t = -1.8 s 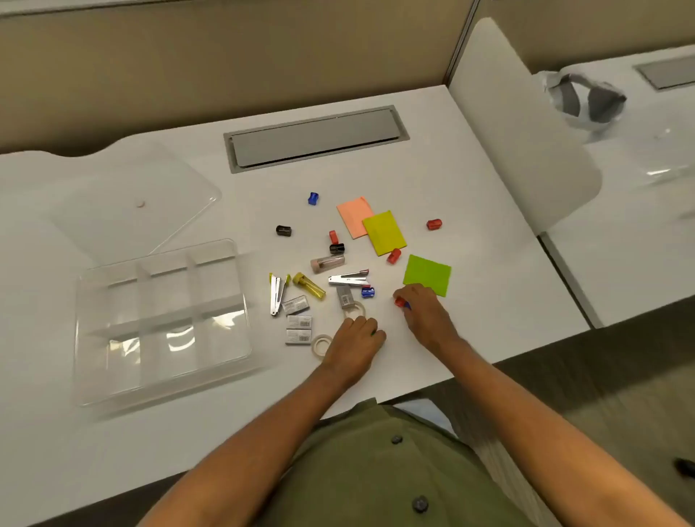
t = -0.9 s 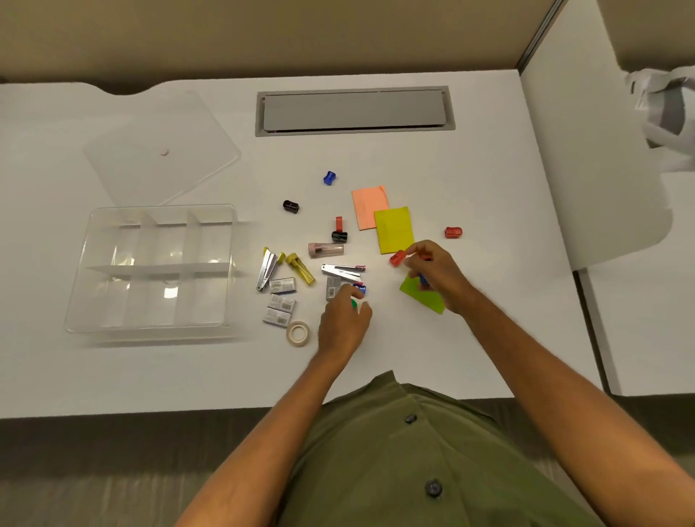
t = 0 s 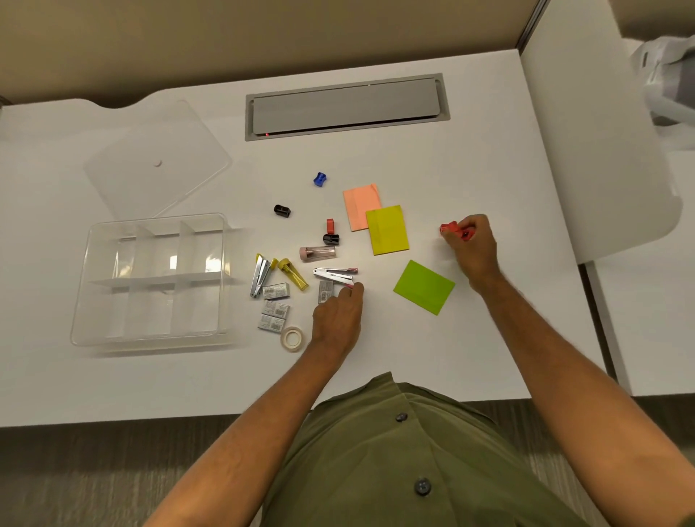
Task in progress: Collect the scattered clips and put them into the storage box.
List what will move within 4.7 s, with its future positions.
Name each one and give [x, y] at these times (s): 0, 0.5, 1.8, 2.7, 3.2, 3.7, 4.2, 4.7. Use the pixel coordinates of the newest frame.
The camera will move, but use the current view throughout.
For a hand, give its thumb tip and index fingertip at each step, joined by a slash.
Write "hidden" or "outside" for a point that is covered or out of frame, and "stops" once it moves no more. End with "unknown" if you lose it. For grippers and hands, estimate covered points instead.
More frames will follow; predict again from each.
green sharpener: hidden hidden hidden [280, 202] [262, 211] [240, 221] [198, 291] hidden
blue sharpener: [357, 295] [360, 295] hidden hidden hidden [260, 248] hidden hidden
red sharpener: [330, 226] [330, 226] [334, 219] [335, 239] [349, 235] [351, 243] hidden hidden
black sharpener: [282, 211] [282, 211] hidden [282, 206] [266, 210] [248, 214] hidden hidden
black sharpener: [331, 239] [331, 239] [331, 239] [326, 240] [340, 236] [343, 243] [270, 260] [231, 271]
blue sharpener: [319, 179] [319, 179] [319, 179] [319, 179] [321, 178] [259, 203] [211, 287] [211, 307]
left hand: [349, 307]/[354, 285] [363, 296]/[360, 287] [288, 198]/[272, 202] [286, 206]/[282, 200] [322, 183]/[314, 177] [254, 216]/[256, 212] [202, 294]/[205, 288] [198, 313]/[200, 300]
right hand: [448, 233]/[458, 228] [448, 239]/[450, 233] [327, 221]/[335, 222] [334, 241]/[321, 232] [342, 241]/[340, 234] [336, 255]/[334, 247] [263, 277]/[260, 266] [222, 284]/[217, 276]

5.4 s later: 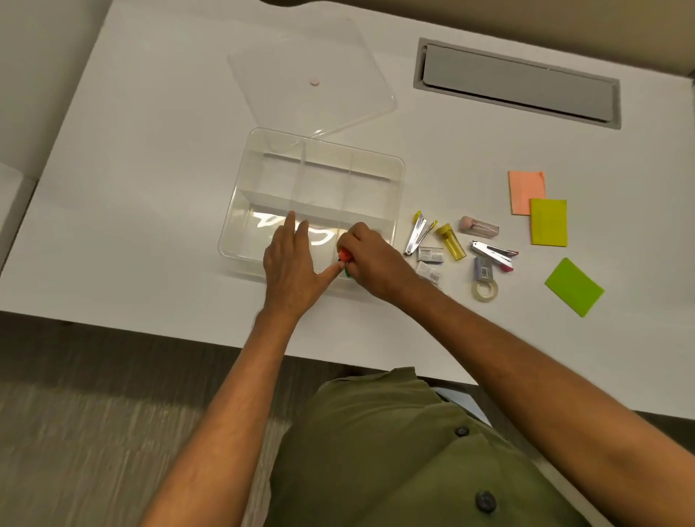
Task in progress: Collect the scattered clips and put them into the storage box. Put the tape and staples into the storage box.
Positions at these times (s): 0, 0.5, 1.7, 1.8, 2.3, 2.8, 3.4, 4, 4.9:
roll of clear tape: hidden hidden hidden hidden [472, 300] [473, 308] [451, 308] [427, 300] [275, 210]
roll of clear tape: [484, 289] [484, 289] [486, 297] [488, 299] [515, 303] [487, 301] [462, 303] [432, 294] [288, 205]
yellow plastic tube: [451, 241] [451, 241] [451, 241] [451, 241] [451, 241] [451, 241] [451, 241] [451, 241] [441, 230]
left hand: [344, 261]/[304, 221] [342, 261]/[306, 225] [444, 323]/[454, 298] [447, 320]/[454, 296] [486, 304]/[480, 292] [494, 280]/[489, 288] [474, 274]/[470, 283] [436, 266]/[443, 280] [292, 214]/[291, 195]
right hand: [350, 263]/[344, 258] [373, 254]/[365, 245] [478, 307]/[491, 299] [480, 308]/[494, 297] [507, 308]/[515, 288] [490, 310]/[492, 288] [471, 317]/[461, 307] [486, 236]/[478, 211] [441, 241]/[439, 221]

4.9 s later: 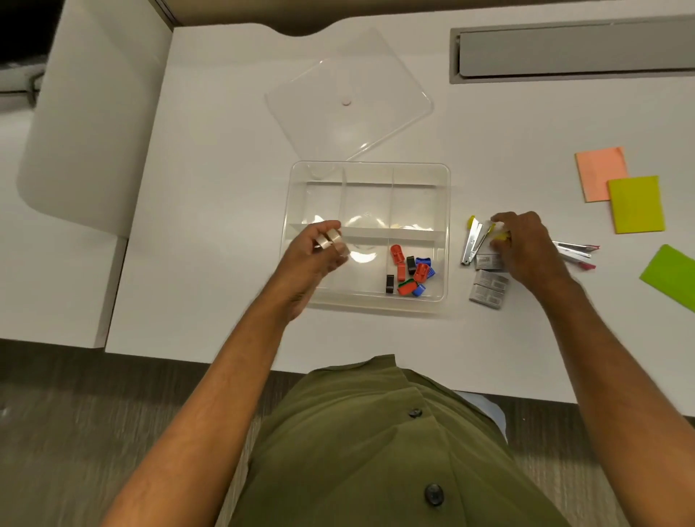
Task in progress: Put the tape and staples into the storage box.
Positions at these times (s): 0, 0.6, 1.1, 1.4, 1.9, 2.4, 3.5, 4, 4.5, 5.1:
roll of clear tape: [324, 241] hidden hidden hidden hidden [323, 211] stops
roll of clear tape: [335, 236] [326, 208] [327, 207] [328, 206] [329, 205] [322, 205] stops
yellow plastic tube: [500, 233] [379, 236] [348, 260] [346, 268] [359, 276] stops
small staple box: [562, 276] [562, 276] [562, 276] [562, 276] [562, 276] [558, 278] [492, 253] [515, 270] [541, 286] [511, 251]
small staple box: [489, 262] [489, 262] [489, 262] [489, 262] [489, 262] [489, 262] [489, 260] [514, 276] [539, 294] [509, 258]
small staple box: [491, 280] [491, 280] [491, 280] [491, 280] [491, 280] [491, 280] [491, 280] [498, 298] [496, 295] [378, 258]
small staple box: [486, 297] [486, 297] [486, 297] [486, 297] [486, 297] [486, 297] [494, 317] [502, 293] [500, 290] [377, 251]
left hand: [340, 245]/[337, 224] [324, 217]/[324, 198] [331, 214]/[330, 197] [330, 216]/[329, 197] [334, 217]/[331, 201] [448, 246]/[453, 229] [481, 334]/[487, 312] [490, 312]/[496, 287] [485, 301]/[495, 280] [389, 265]/[377, 243]
right hand: [501, 245]/[497, 223] [374, 240]/[367, 233] [351, 271]/[346, 252] [353, 278]/[347, 253] [444, 283]/[438, 271] [563, 296]/[564, 268] [506, 266]/[496, 249] [524, 288]/[526, 272] [548, 308]/[550, 281] [509, 270]/[510, 249]

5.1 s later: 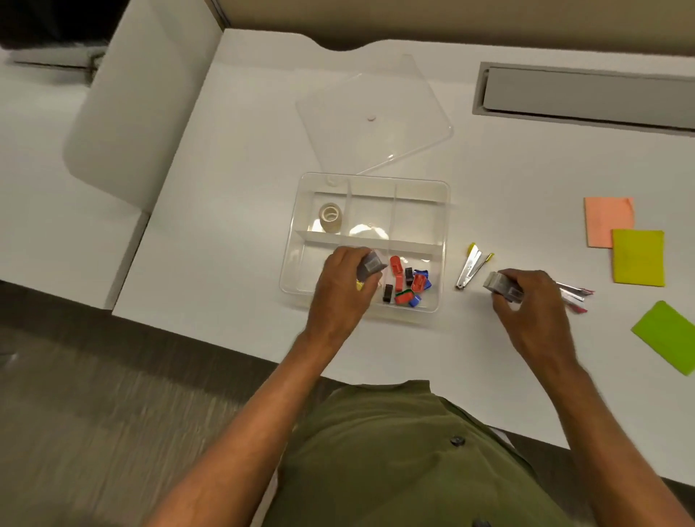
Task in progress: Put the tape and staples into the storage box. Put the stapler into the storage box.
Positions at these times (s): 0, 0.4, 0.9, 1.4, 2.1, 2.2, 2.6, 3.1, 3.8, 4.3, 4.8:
small staple box: [503, 283] [419, 246] [362, 252] [304, 268] hidden hidden hidden hidden hidden hidden hidden
small staple box: [501, 289] [421, 253] [366, 260] hidden hidden hidden hidden hidden hidden hidden hidden
small staple box: [372, 268] [320, 260] hidden hidden hidden hidden hidden hidden hidden hidden hidden
small staple box: [371, 262] [317, 254] hidden hidden hidden hidden hidden hidden hidden hidden hidden
yellow-tipped metal stapler: [471, 266] [471, 266] [471, 266] [471, 266] [471, 266] [471, 266] [471, 266] [484, 258] [390, 198] [386, 214] [388, 215]
pink-tipped metal stapler: [574, 298] [574, 298] [574, 298] [574, 298] [574, 298] [574, 298] [574, 298] [567, 319] [523, 273] [489, 273] [411, 217]
left hand: [381, 277]/[372, 254] [321, 261]/[309, 260] [321, 259]/[311, 256] [278, 255]/[277, 251] [318, 254]/[308, 234] [353, 259]/[346, 234] [497, 286]/[491, 250] [481, 278]/[473, 251] [396, 211]/[386, 194] [382, 230]/[372, 210] [351, 227]/[345, 200]
right hand: [497, 300]/[501, 280] [413, 267]/[415, 240] [358, 268]/[352, 248] [314, 265]/[305, 261] [412, 267]/[410, 249] [464, 281]/[466, 261] [537, 316]/[562, 282] [570, 336]/[576, 325] [521, 282]/[519, 280] [482, 279]/[481, 276] [403, 225]/[413, 220]

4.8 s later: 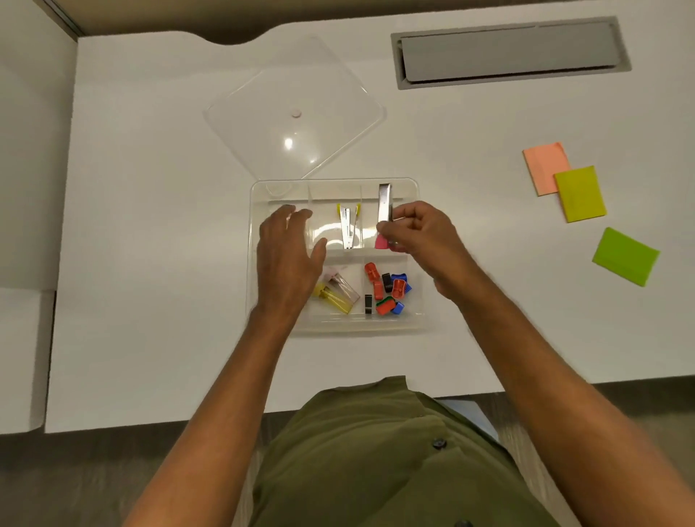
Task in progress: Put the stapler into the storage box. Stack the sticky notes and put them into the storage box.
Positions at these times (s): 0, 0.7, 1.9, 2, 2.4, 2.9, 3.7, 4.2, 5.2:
pink-tipped metal stapler: [384, 215] [317, 220] [323, 228] stops
green sticky note pad: [625, 256] [625, 256] [618, 251] [618, 251] [621, 253] [631, 204] [548, 177] [567, 207] [413, 222]
yellow sticky note pad: [580, 193] [580, 193] [580, 193] [580, 193] [585, 194] [567, 180] [534, 189] [582, 179] hidden
peach sticky note pad: [546, 167] [546, 167] [546, 167] [546, 167] [546, 167] [556, 148] [525, 187] [565, 186] [451, 196]
left hand: [321, 241]/[305, 214] [284, 266]/[251, 240] [590, 216]/[577, 182] [596, 212]/[581, 177] [587, 217]/[577, 165] [563, 171]/[559, 156] [532, 153]/[534, 149] [564, 192]/[574, 184] [390, 222]/[386, 204]
right hand: [381, 226]/[388, 218] [315, 235]/[326, 227] [625, 273]/[647, 236] [625, 271]/[646, 235] [630, 270]/[655, 243] [657, 195]/[650, 199] [563, 186]/[570, 165] [574, 217]/[591, 192] [443, 225]/[436, 199]

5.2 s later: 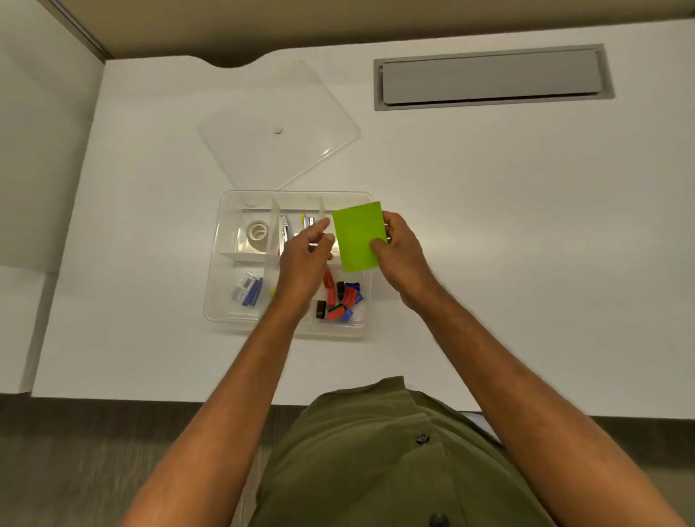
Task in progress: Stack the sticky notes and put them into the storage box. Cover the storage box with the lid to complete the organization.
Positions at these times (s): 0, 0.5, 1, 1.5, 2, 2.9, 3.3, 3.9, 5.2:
green sticky note pad: [359, 236] [336, 229] stops
peach sticky note pad: [406, 214] [352, 216] hidden hidden hidden hidden hidden hidden hidden
clear plastic lid: [278, 130] [278, 130] [278, 130] [278, 130] [278, 133] [271, 59] [286, 182] [290, 259] [295, 256]
left hand: [327, 234]/[329, 218] [220, 258]/[208, 231] [207, 263]/[209, 233] [197, 191]/[194, 184] [217, 164]/[219, 161] [174, 114]/[173, 100] [154, 172]/[162, 157] [202, 242]/[200, 227] [261, 245]/[241, 210]
right hand: [378, 241]/[376, 216] [342, 241]/[352, 209] [330, 240]/[341, 212] [324, 150]/[344, 132] [338, 147]/[354, 121] [363, 83]/[362, 76] [377, 160]/[377, 141] [358, 248]/[367, 225] [310, 246]/[336, 210]

